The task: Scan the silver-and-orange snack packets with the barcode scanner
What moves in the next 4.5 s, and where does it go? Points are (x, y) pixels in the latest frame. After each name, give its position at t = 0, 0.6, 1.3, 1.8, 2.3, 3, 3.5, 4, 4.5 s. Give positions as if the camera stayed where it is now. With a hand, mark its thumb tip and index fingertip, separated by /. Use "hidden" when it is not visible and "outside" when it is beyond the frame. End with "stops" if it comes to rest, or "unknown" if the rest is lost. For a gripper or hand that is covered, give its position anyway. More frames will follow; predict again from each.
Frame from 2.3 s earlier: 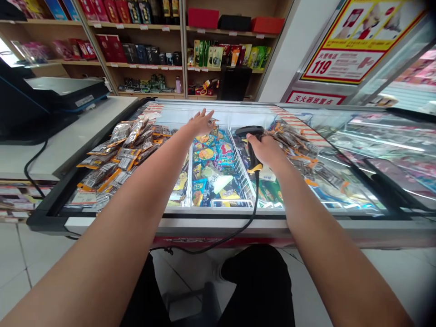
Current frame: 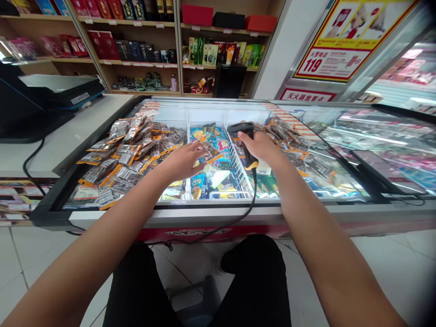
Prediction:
black and yellow barcode scanner: (246, 143) (240, 150) (241, 141) (242, 139) (240, 139) (244, 153) (246, 151) (246, 151) (254, 148)
silver-and-orange snack packet: (208, 153) (217, 155) hidden hidden hidden hidden hidden hidden hidden
silver-and-orange snack packet: hidden hidden (177, 137) (177, 135) (209, 146) (205, 144) (207, 144) stops
left hand: (205, 163)/(208, 154) (211, 171)/(215, 157) (183, 143)/(176, 134) (194, 148)/(186, 143) (213, 166)/(218, 154) (203, 158)/(210, 147) stops
right hand: (236, 132)/(240, 144) (229, 136)/(234, 153) (232, 131)/(234, 144) (239, 129)/(237, 141) (235, 131)/(236, 137) (231, 141)/(239, 159) (234, 139)/(242, 159) (235, 138)/(245, 160) (244, 134)/(249, 154)

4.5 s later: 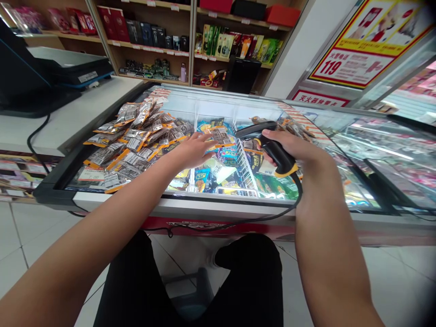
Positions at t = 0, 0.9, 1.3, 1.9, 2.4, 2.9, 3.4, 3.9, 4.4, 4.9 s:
black and yellow barcode scanner: (268, 145) (251, 138) (257, 135) (254, 137) (254, 136) (252, 150) (255, 149) (259, 147) (247, 142) (254, 140)
silver-and-orange snack packet: hidden hidden hidden (184, 129) (206, 142) (211, 145) (212, 145) (213, 144) (234, 144) hidden
left hand: (213, 154)/(220, 144) (192, 142)/(185, 137) (191, 143)/(187, 139) (188, 141)/(183, 129) (200, 150)/(208, 144) (205, 151)/(211, 142) (206, 151)/(211, 142) (206, 151)/(211, 142) (199, 144)/(202, 140) (180, 144)/(178, 143)
right hand: (260, 130)/(262, 151) (245, 125)/(249, 141) (253, 119)/(252, 138) (251, 123)/(251, 139) (250, 123)/(248, 141) (243, 136)/(244, 157) (245, 133)/(252, 160) (250, 131)/(250, 154) (241, 126)/(238, 144) (247, 127)/(248, 143)

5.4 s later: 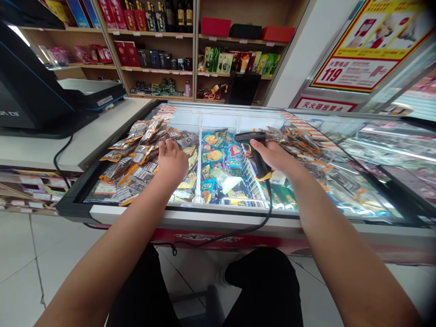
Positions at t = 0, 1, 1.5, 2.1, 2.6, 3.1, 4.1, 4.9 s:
black and yellow barcode scanner: (255, 152) (255, 153) (253, 154) (252, 153) (254, 152) (261, 159) (266, 161) (274, 160)
silver-and-orange snack packet: hidden hidden hidden hidden (219, 164) (231, 170) stops
pile of silver-and-orange snack packets: (140, 158) (135, 160) (151, 158) (164, 155) (162, 149) stops
left hand: (181, 160)/(180, 157) (178, 146)/(172, 128) (149, 157)/(143, 143) (182, 151)/(177, 140) (219, 175)/(223, 153) (226, 172)/(221, 159) stops
right hand: (249, 141)/(255, 155) (248, 144)/(251, 154) (247, 146)/(253, 157) (245, 144)/(251, 156) (247, 142)/(249, 155) (250, 142)/(253, 161) (252, 147)/(259, 164) (260, 144)/(264, 163)

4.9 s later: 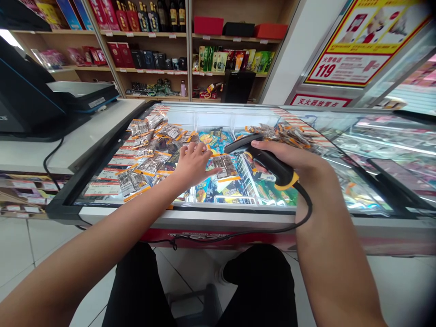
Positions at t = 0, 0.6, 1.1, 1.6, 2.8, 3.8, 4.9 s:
black and yellow barcode scanner: (262, 156) (241, 150) (245, 155) (247, 157) (241, 156) (235, 155) (245, 165)
silver-and-orange snack packet: (224, 167) (235, 164) hidden hidden hidden hidden hidden
silver-and-orange snack packet: hidden (205, 153) (209, 167) (215, 168) hidden hidden hidden
silver-and-orange snack packet: hidden hidden hidden hidden (204, 149) (224, 155) hidden
silver-and-orange snack packet: hidden hidden hidden hidden hidden (183, 145) (206, 161)
left hand: (220, 169)/(211, 157) (200, 159)/(195, 151) (202, 170)/(215, 164) (204, 166)/(209, 162) (201, 167)/(209, 158) (188, 156)/(191, 151) (201, 170)/(208, 171)
right hand: (248, 141)/(253, 160) (232, 136)/(231, 155) (236, 139)/(241, 162) (236, 143)/(242, 163) (233, 142)/(233, 157) (228, 142)/(223, 155) (232, 155)/(242, 171)

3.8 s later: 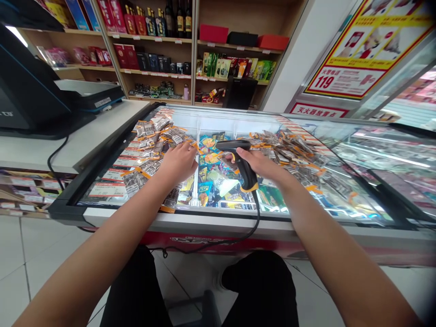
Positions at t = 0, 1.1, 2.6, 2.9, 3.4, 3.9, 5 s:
black and yellow barcode scanner: (240, 161) (252, 171) (243, 160) (247, 155) (247, 164) (249, 166) (244, 158)
silver-and-orange snack packet: (189, 148) (212, 166) (233, 166) hidden hidden hidden hidden
silver-and-orange snack packet: (170, 200) (170, 200) (170, 200) (174, 193) (208, 160) (212, 158) (232, 163)
left hand: (193, 160)/(196, 154) (206, 174)/(213, 175) (189, 165)/(202, 168) (168, 195)/(183, 193) (207, 165)/(214, 155) (207, 164)/(213, 152) (177, 166)/(193, 164)
right hand: (235, 148)/(228, 160) (239, 161)/(247, 177) (238, 144)/(232, 162) (243, 143)/(239, 155) (240, 149)/(241, 168) (239, 152)/(244, 172) (238, 146)/(235, 158)

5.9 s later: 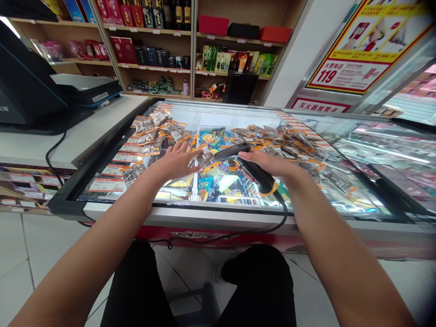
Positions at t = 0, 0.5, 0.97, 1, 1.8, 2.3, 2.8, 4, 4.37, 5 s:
black and yellow barcode scanner: (247, 163) (249, 165) (257, 162) (258, 162) (232, 163) (239, 153) (245, 161) (240, 157) (245, 155) (248, 156)
silver-and-orange snack packet: (205, 158) (207, 159) (208, 159) (209, 159) (217, 162) hidden hidden hidden hidden hidden
silver-and-orange snack packet: hidden hidden hidden hidden (188, 143) (205, 148) (204, 149) (228, 155) hidden hidden
silver-and-orange snack packet: hidden hidden hidden hidden hidden hidden hidden (197, 151) (208, 155) (219, 159)
left hand: (202, 167)/(203, 151) (202, 167)/(203, 151) (202, 167)/(203, 151) (202, 167)/(203, 151) (200, 153)/(194, 138) (204, 166)/(205, 157) (202, 164)/(201, 155) (198, 162)/(203, 152) (204, 168)/(214, 158) (211, 177)/(222, 165)
right hand: (235, 153)/(242, 167) (235, 155)/(241, 166) (247, 149)/(251, 168) (247, 150)/(252, 168) (226, 151)/(225, 163) (232, 143)/(233, 154) (234, 149)/(244, 167) (229, 148)/(233, 157) (238, 141)/(238, 160) (241, 140)/(240, 160)

